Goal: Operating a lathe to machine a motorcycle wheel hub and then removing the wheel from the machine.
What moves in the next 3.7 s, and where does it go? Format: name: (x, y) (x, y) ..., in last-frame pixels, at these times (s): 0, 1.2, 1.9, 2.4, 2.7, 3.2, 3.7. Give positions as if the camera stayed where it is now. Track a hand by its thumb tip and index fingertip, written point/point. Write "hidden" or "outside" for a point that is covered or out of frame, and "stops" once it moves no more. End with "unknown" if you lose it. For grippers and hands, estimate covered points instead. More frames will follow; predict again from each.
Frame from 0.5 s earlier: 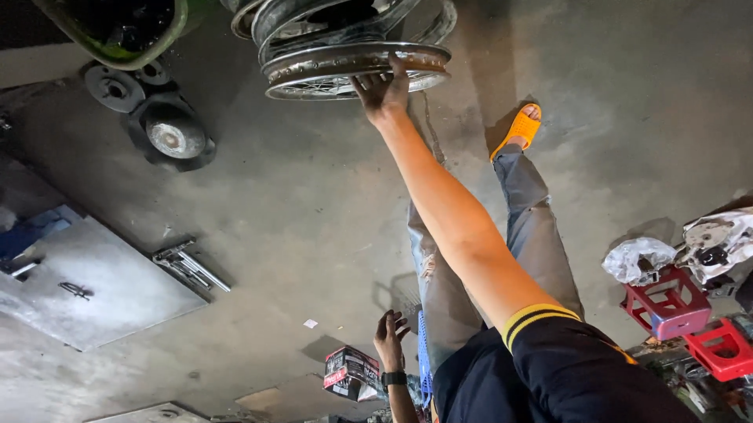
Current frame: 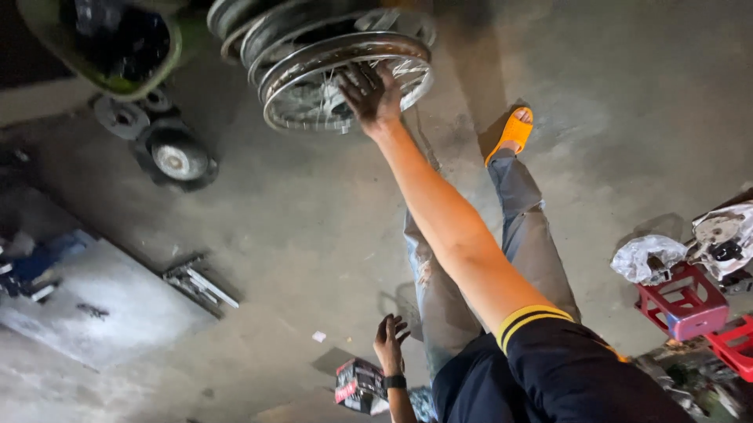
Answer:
silver wire-spoked motorcycle wheel: (347, 87) (344, 127) stops
left hand: (389, 319)/(393, 315) (453, 257)/(451, 252) (392, 349)/(395, 344) (352, 375)/(356, 366) (353, 364)/(356, 355) (328, 362)/(333, 352) (353, 369)/(358, 361)
right hand: (381, 62)/(358, 58) outside/(742, 165) (617, 287)/(613, 279) (476, 364)/(500, 335) (481, 369)/(492, 345) (488, 370)/(499, 348) (469, 406)/(492, 373)

